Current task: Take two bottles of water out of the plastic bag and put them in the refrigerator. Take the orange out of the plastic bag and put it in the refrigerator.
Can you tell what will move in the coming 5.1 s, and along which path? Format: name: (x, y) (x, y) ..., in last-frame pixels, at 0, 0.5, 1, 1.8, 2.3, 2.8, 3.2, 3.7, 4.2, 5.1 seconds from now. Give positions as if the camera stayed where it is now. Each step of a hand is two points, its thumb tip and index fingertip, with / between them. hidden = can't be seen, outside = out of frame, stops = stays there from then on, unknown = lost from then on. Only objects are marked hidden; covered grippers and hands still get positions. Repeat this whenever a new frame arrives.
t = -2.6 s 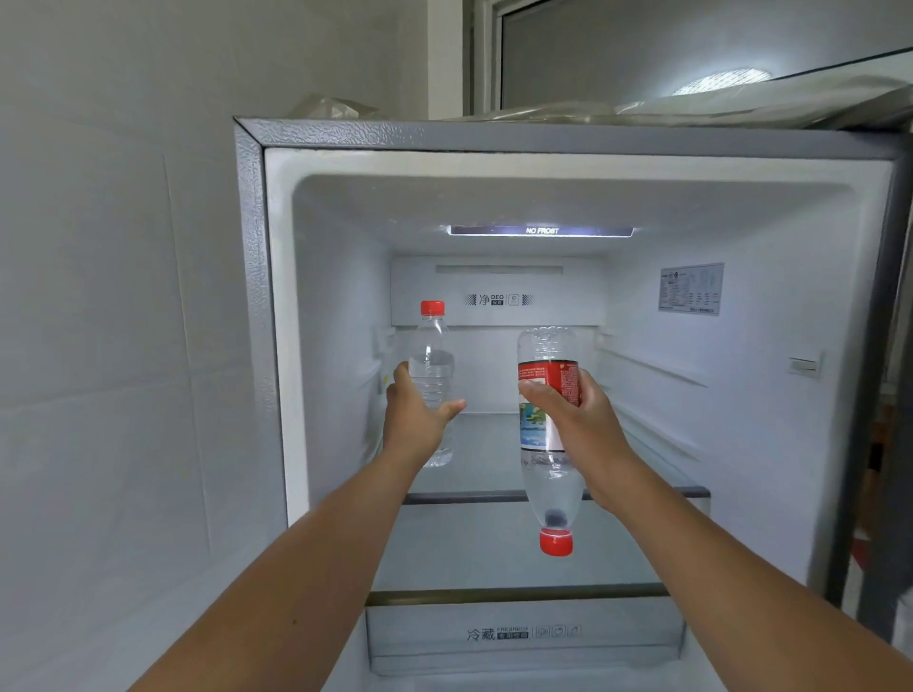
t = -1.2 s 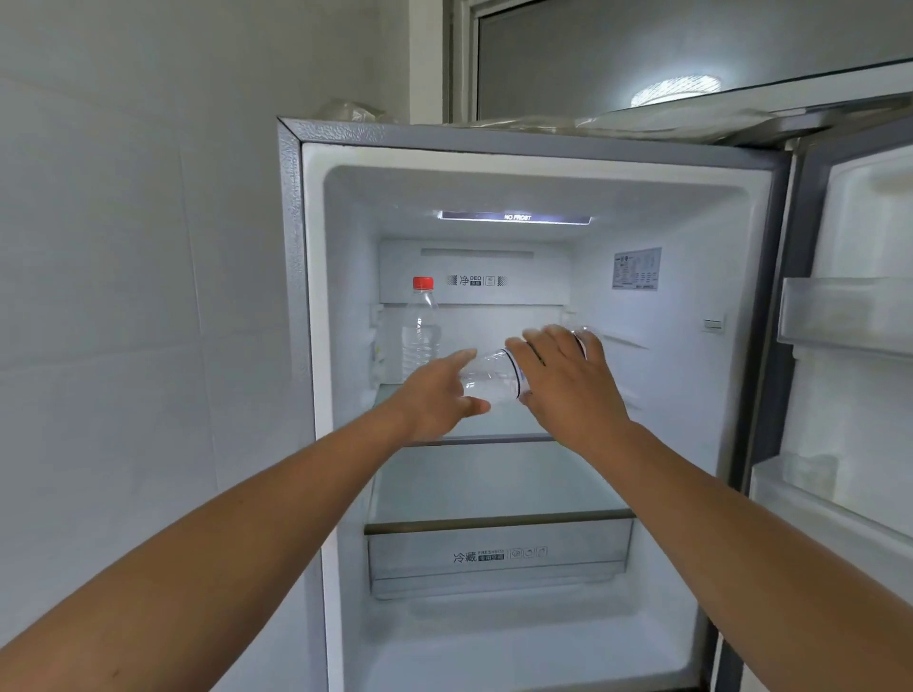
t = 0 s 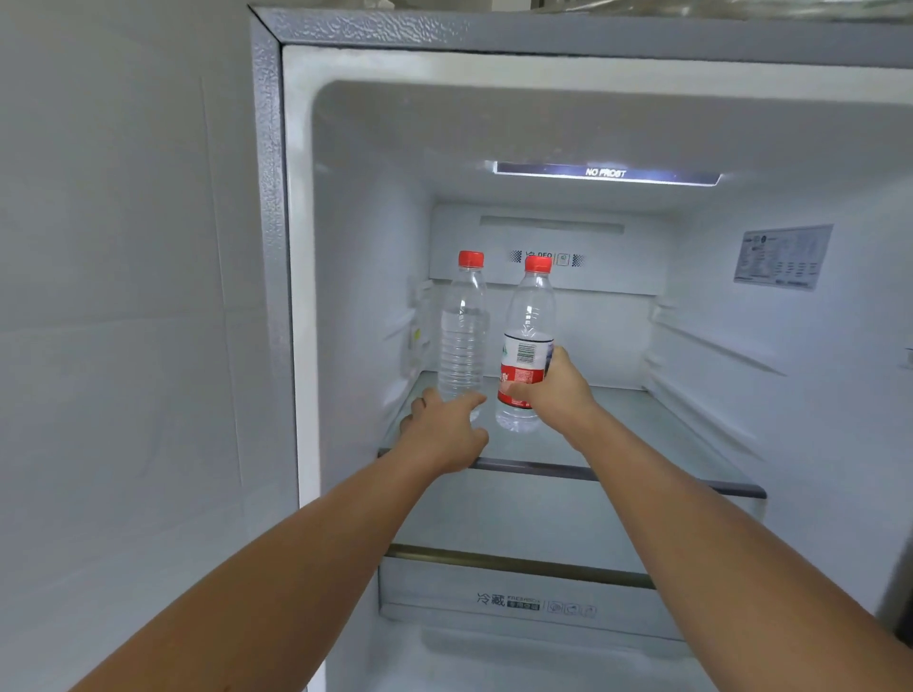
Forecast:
left hand: (478, 431)/(480, 391) (476, 415)/(477, 385) (500, 448)/(490, 417) unknown
right hand: (503, 386)/(529, 360) (504, 383)/(524, 372) (559, 449)/(576, 421) unknown

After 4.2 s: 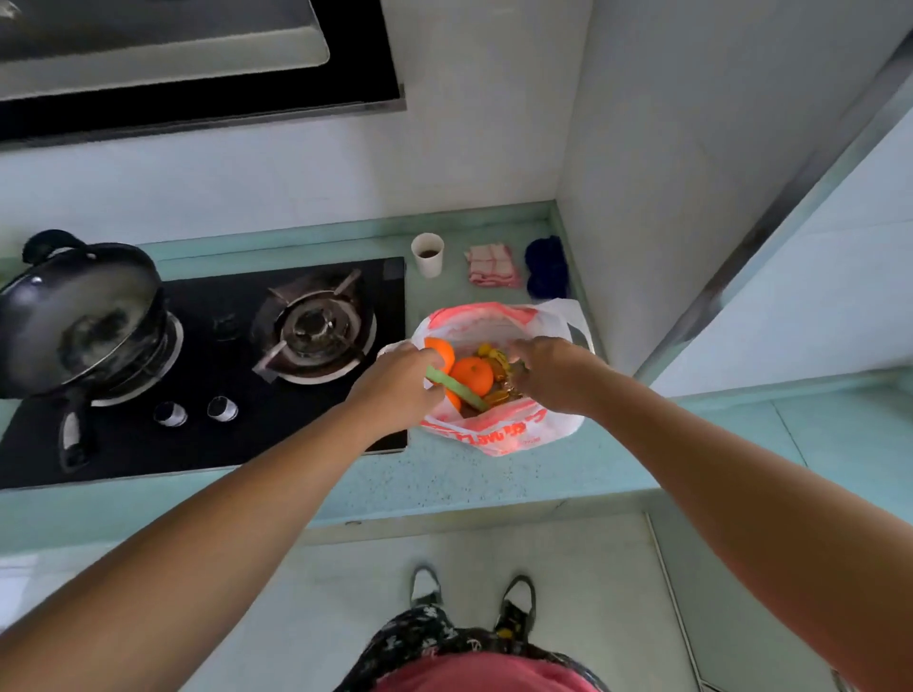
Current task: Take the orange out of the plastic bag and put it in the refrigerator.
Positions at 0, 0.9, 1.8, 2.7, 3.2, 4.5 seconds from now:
orange: (438, 354) (438, 350) (407, 319) (370, 345) (371, 365) hidden
orange: (471, 377) (471, 377) (471, 377) (456, 341) (431, 350) hidden
left hand: (439, 386)/(441, 366) (481, 388)/(490, 367) (424, 325)/(416, 312) (382, 349)/(377, 326) (385, 372)/(375, 351) unknown
right hand: (515, 365)/(508, 349) (519, 365)/(518, 347) (472, 352)/(477, 335) (441, 360)/(449, 324) (424, 378)/(416, 329) unknown

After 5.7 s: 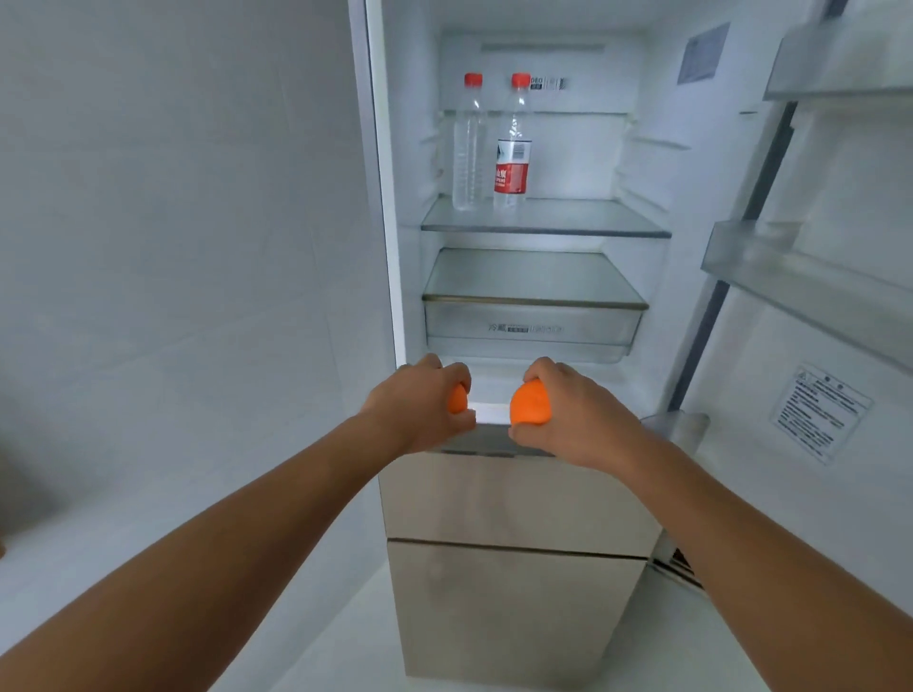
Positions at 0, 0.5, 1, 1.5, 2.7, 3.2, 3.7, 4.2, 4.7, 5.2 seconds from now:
orange: (452, 399) (476, 295) (477, 285) (469, 288) (472, 305) (469, 305) (491, 312) (511, 317) (468, 355) (466, 380)
orange: (532, 405) (530, 299) (533, 273) stops
clear plastic fridge drawer: (528, 330) (528, 330) (528, 330) (528, 330) (528, 330) (526, 336) (532, 364) (528, 377) stops
left hand: (473, 412)/(465, 387) (487, 303)/(483, 289) (492, 291)/(486, 273) (482, 293)/(477, 273) (483, 310)/(481, 293) (481, 311)/(479, 293) (504, 321)/(502, 299) (523, 330)/(520, 312) (490, 359)/(490, 348) (481, 363)/(482, 344)
right hand: (511, 429)/(525, 381) (512, 315)/(522, 273) (519, 287)/(540, 252) (514, 277)/(542, 253) (535, 333)/(545, 343) (539, 352)/(537, 351) (548, 389)/(548, 381) (549, 406)/(551, 415) (553, 310)/(554, 322) (537, 306)/(547, 305)

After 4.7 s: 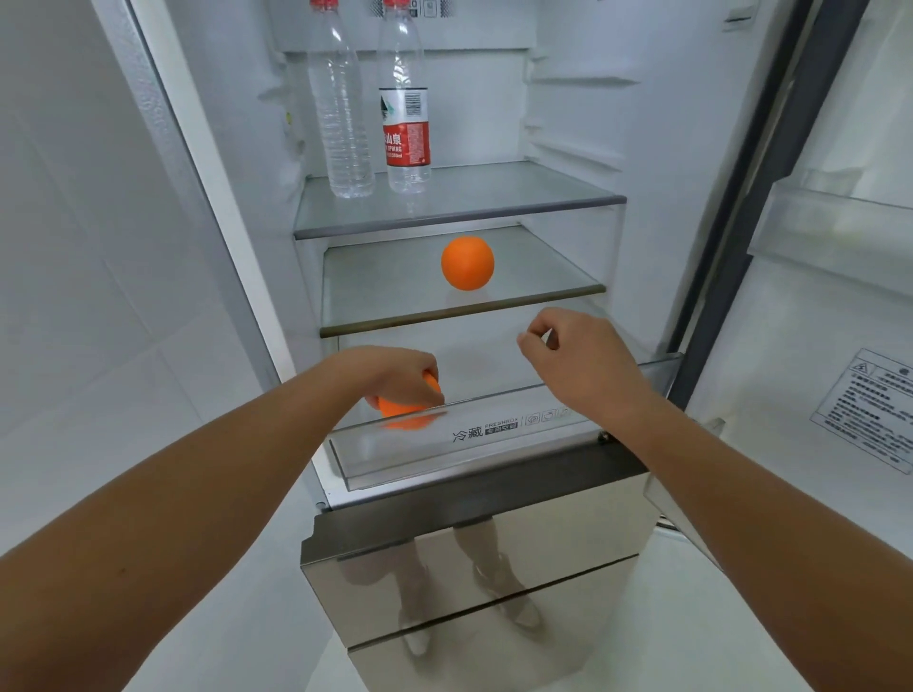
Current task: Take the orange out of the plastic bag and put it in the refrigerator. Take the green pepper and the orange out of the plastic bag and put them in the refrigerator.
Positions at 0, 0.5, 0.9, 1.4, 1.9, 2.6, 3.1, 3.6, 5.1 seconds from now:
orange: (408, 401) (411, 431) (411, 431) (411, 431) (411, 431) (411, 431) (411, 431) (411, 431) hidden
orange: (468, 263) (468, 263) (461, 261) (465, 275) (484, 382) (465, 404) (465, 404) (465, 404) hidden
left hand: (442, 403)/(435, 383) (429, 407)/(420, 375) (412, 368)/(401, 337) (420, 348)/(403, 316) (436, 330)/(426, 300) (428, 343)/(420, 308) (469, 358)/(461, 317) (754, 547)/(741, 466) unknown
right hand: (526, 329)/(528, 343) (494, 321)/(502, 315) (448, 289)/(457, 236) (449, 297)/(462, 248) (470, 395)/(468, 361) (464, 362)/(469, 340) (535, 354)/(547, 321) (900, 619)/(898, 531) unknown

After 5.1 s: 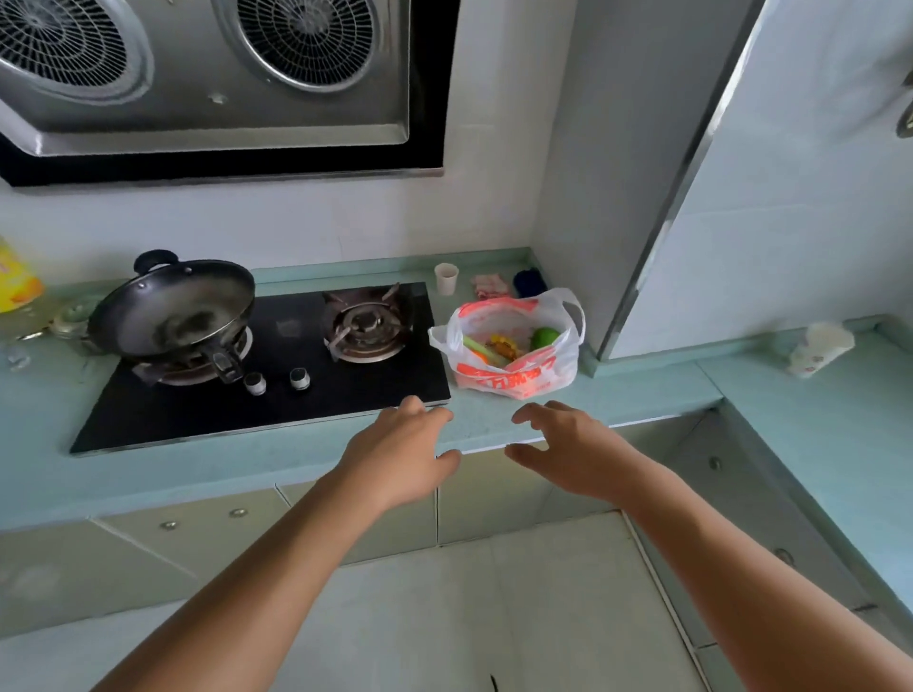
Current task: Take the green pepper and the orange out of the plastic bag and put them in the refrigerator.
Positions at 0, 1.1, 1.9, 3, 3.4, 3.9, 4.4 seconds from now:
orange: hidden (517, 366) (517, 366) (514, 352) (472, 304) (411, 319) (363, 474)
green bell pepper: (545, 338) hidden (533, 322) (551, 281) (517, 261) (463, 268) (416, 371)
left hand: (458, 445)/(450, 408) (489, 332)/(481, 321) (491, 346)/(500, 345) (510, 364)/(522, 333) (485, 310)/(479, 290) (433, 318)/(414, 300) (389, 457)/(348, 453)
right hand: (507, 448)/(515, 417) (520, 327)/(510, 322) (532, 352)/(521, 329) (535, 308)/(553, 288) (503, 292)/(512, 266) (451, 302)/(447, 277) (402, 417)/(377, 388)

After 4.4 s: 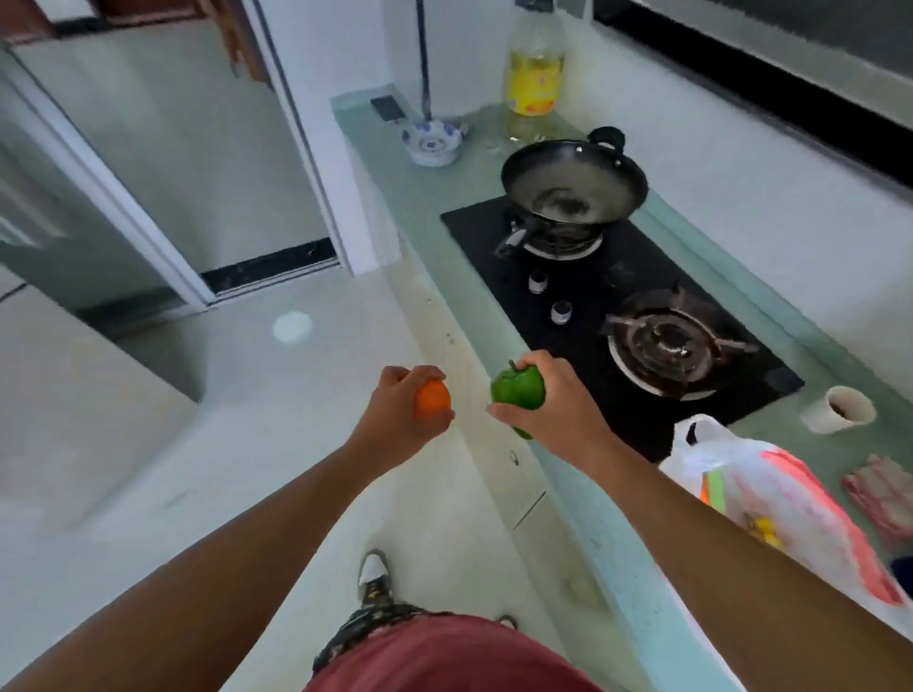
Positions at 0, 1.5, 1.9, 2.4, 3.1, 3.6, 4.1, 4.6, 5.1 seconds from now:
orange: (431, 399) outside outside outside outside outside outside stops
green bell pepper: (519, 392) outside outside outside outside outside outside outside outside
left hand: (453, 416)/(442, 375) outside outside outside outside outside outside outside outside
right hand: (489, 409)/(515, 368) outside outside outside outside outside outside outside outside

